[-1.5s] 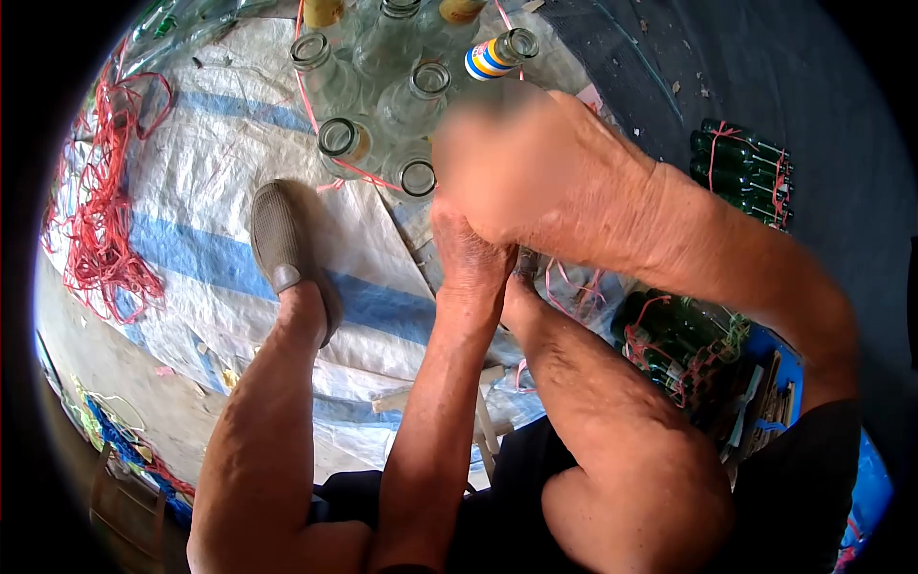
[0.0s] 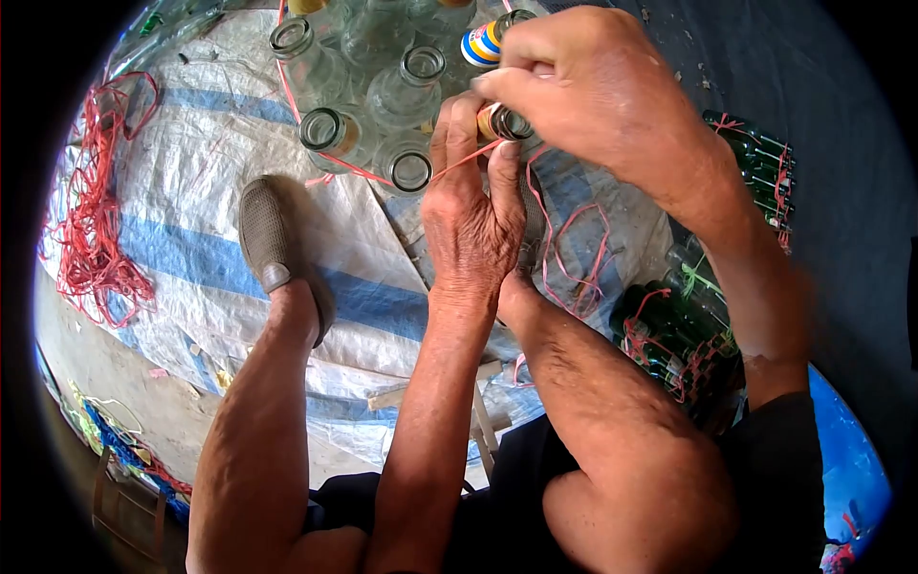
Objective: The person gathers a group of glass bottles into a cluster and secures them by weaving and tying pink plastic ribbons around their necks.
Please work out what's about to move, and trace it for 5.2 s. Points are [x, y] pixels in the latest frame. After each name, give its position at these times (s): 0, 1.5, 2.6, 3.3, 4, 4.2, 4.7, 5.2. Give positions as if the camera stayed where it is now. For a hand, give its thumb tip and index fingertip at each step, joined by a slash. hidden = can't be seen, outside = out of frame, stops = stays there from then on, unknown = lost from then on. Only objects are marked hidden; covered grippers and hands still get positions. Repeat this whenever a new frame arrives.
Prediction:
pink plastic ribbon: [466, 158] [474, 157] [484, 150] [484, 152] [481, 152] [491, 151] [448, 168] [445, 175]
left hand: [511, 140]/[479, 98] [513, 137]/[476, 98] [475, 162]/[477, 150] [532, 157]/[539, 159] [492, 163]/[497, 161] [486, 164]/[491, 165] [461, 172]/[462, 174] [450, 173]/[454, 195]
right hand: [507, 82]/[526, 79] [537, 98]/[528, 106] [543, 119]/[529, 127] [545, 233]/[530, 233] [594, 279]/[588, 268] [626, 212]/[614, 197] [490, 143]/[498, 136] [481, 183]/[490, 163]

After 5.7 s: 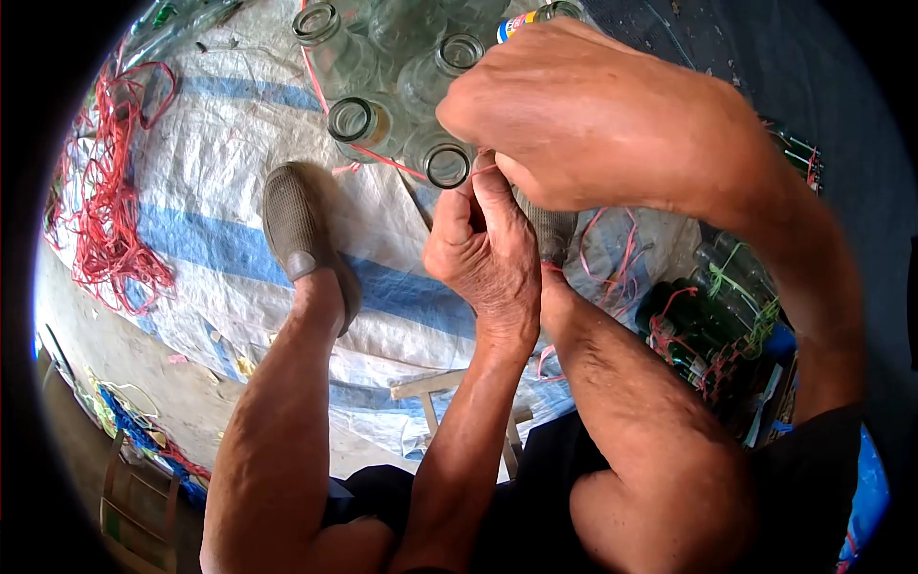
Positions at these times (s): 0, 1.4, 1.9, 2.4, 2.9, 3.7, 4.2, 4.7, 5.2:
pink plastic ribbon: [485, 169] [490, 128] [503, 115] [500, 112] [472, 154] [492, 164] [493, 176] [495, 184] [491, 156]
left hand: [480, 167]/[494, 174] [488, 166]/[509, 159] [502, 156]/[517, 145] [509, 154]/[518, 149] [518, 166]/[515, 152] [495, 207]/[504, 195] [496, 232]/[500, 219] [493, 241]/[484, 265] [449, 155]/[431, 145]
right hand: [524, 137]/[528, 128] [505, 70]/[518, 98] [557, 52]/[530, 54] [541, 92]/[486, 67] [492, 108]/[462, 90] [481, 70]/[451, 40] [541, 131]/[457, 49] [522, 144]/[450, 55] [497, 141]/[445, 60]

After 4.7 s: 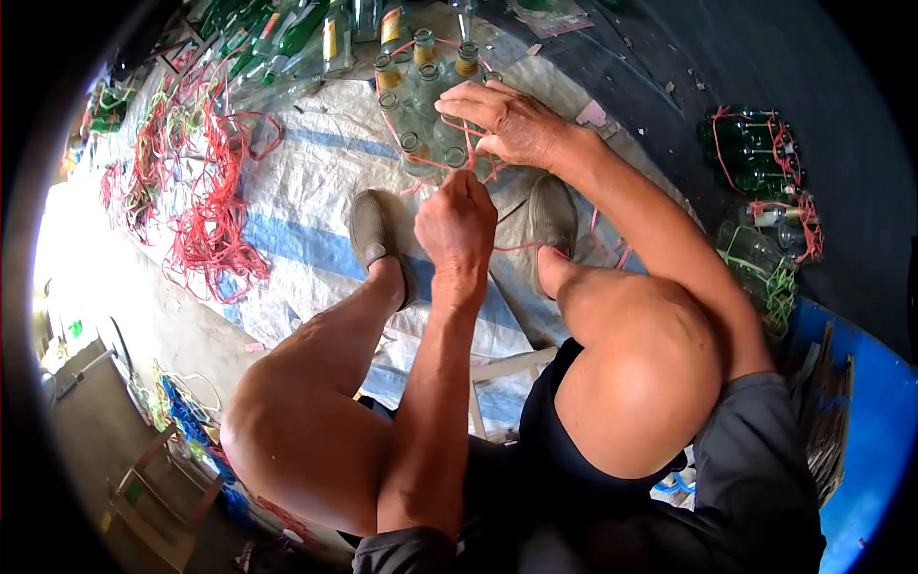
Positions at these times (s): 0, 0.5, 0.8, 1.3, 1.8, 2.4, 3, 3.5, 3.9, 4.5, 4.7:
pink plastic ribbon: [469, 155] [468, 146] [465, 142] [467, 144] [442, 163] [437, 169] [437, 166] [444, 164] stops
left hand: [470, 177]/[470, 194] [445, 141]/[440, 143] [432, 143]/[426, 148] [434, 149]/[430, 150] [434, 161]/[432, 171] [437, 171]/[434, 174] [435, 171]/[433, 172] [432, 163]/[434, 165] [437, 158]/[436, 166] stops
right hand: [485, 141]/[441, 105] [475, 143]/[441, 109] [476, 142]/[442, 107] [477, 141]/[442, 107] [468, 142]/[439, 110] [466, 144]/[436, 111] [467, 142]/[435, 109] [453, 145]/[428, 145] [462, 148]/[433, 154] [460, 141]/[440, 143] [461, 140]/[438, 136]

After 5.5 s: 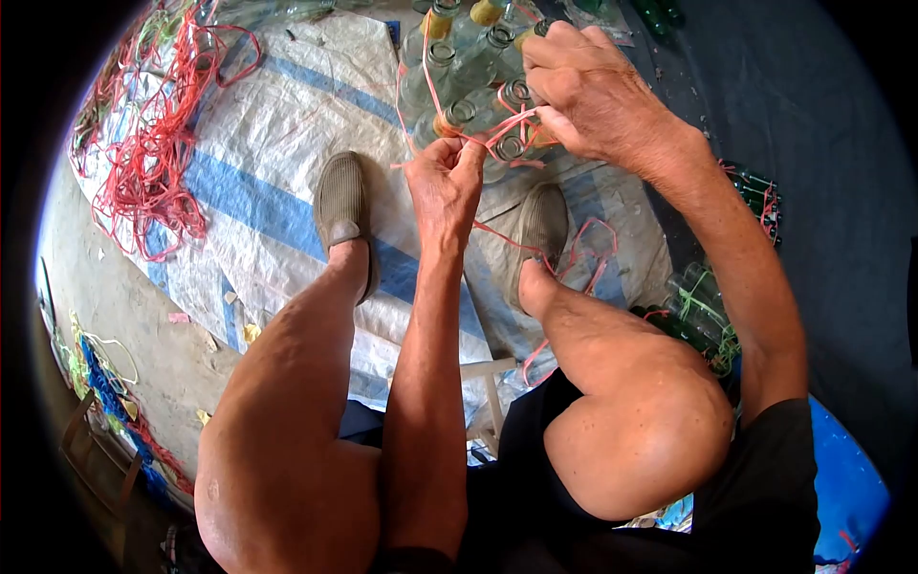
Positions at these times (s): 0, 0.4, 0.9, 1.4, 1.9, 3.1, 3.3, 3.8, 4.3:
pink plastic ribbon: [505, 126] [507, 117] [497, 116] [487, 130] [482, 132] [478, 132] [473, 130] [483, 132] [483, 127]
left hand: [480, 137]/[481, 153] [480, 142]/[481, 154] [478, 142]/[483, 149] [452, 140]/[454, 141] [453, 141]/[451, 143] [480, 96]/[461, 94] [461, 90]/[452, 90] [450, 96]/[444, 97] [432, 107]/[428, 99]
right hand: [549, 99]/[548, 89] [545, 75]/[547, 66] [524, 66]/[527, 64] [527, 75]/[519, 78] [486, 145]/[516, 87] [503, 133]/[517, 104] [505, 133]/[517, 106] [501, 130]/[518, 102] [502, 135]/[519, 98]

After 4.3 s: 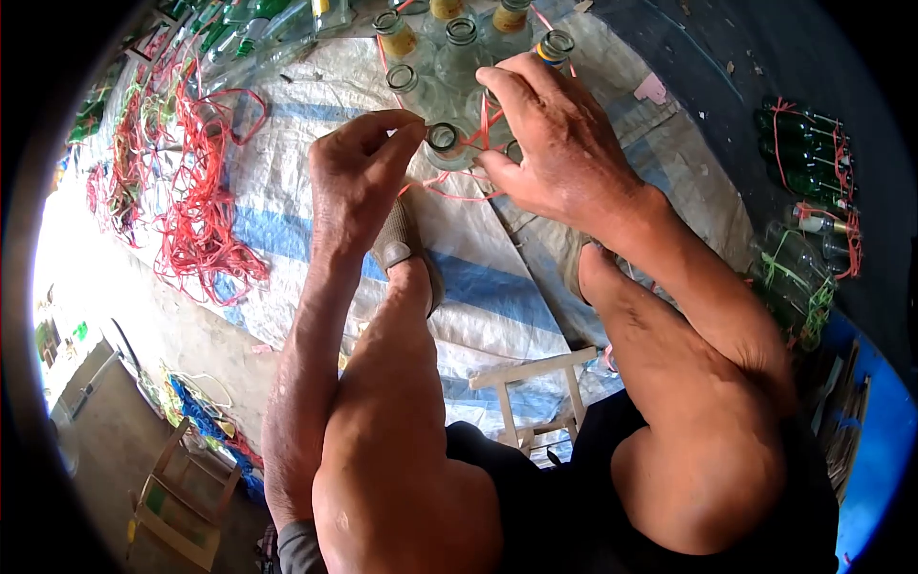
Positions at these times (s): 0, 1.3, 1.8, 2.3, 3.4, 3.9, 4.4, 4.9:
pink plastic ribbon: [476, 139] [432, 132] [431, 124] [459, 106] [473, 102] stops
left hand: [416, 133]/[413, 122] [426, 118]/[426, 127] [430, 106]/[433, 123] [433, 108]/[442, 120] [437, 111]/[444, 118] [424, 118]/[428, 121] [402, 118]/[384, 94] [405, 102]/[406, 56]
right hand: [500, 142]/[499, 97] [457, 114]/[427, 118] [452, 105]/[432, 99] [487, 100]/[505, 86] [528, 55]/[530, 51] [527, 67]/[518, 64] [514, 167]/[519, 136] [538, 173]/[541, 143]

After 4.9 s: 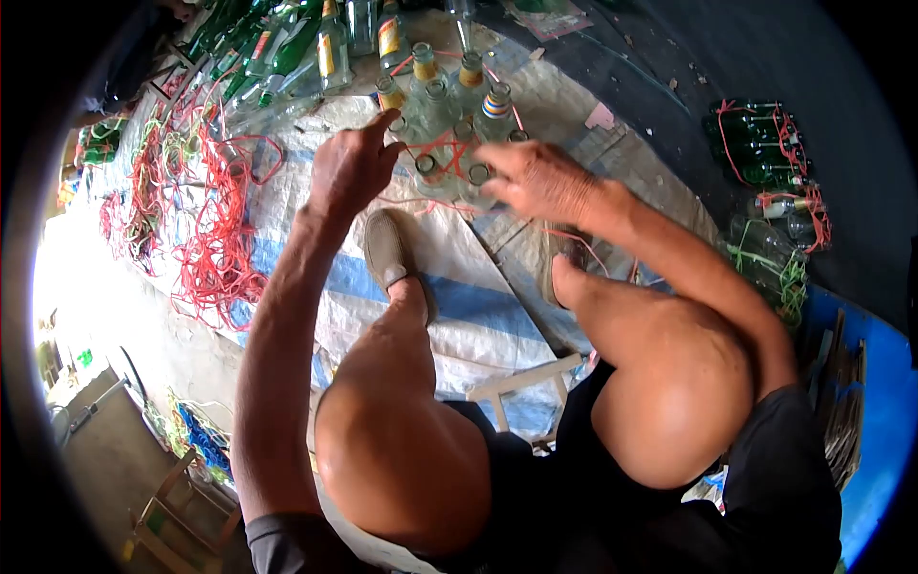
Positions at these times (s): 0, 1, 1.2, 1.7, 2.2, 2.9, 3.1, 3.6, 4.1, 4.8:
cluster of clear glass bottles: [448, 123] [448, 123] [448, 123] [448, 123] [448, 123] [450, 122] [449, 123] [455, 134] [473, 172] [509, 239]
pink plastic ribbon: [442, 145] [495, 212] [530, 206] [647, 231] [536, 400] [490, 254] [490, 254] [498, 255] [516, 307] [566, 371]
left hand: [398, 144]/[398, 112] [404, 143]/[400, 116] [405, 141]/[399, 120] [399, 140]/[391, 125] [400, 141]/[391, 128] [400, 143]/[391, 133] [401, 143]/[390, 133] [410, 161]/[398, 157] [454, 223]/[436, 217] [517, 314]/[500, 311]
right hand: [491, 185]/[491, 165] [574, 262]/[575, 255] [622, 252]/[624, 257] [801, 309]/[788, 306] [692, 537]/[693, 527] [479, 196]/[483, 168] [471, 190]/[478, 168] [497, 184]/[504, 171] [538, 232]/[523, 200] [590, 292]/[585, 276]

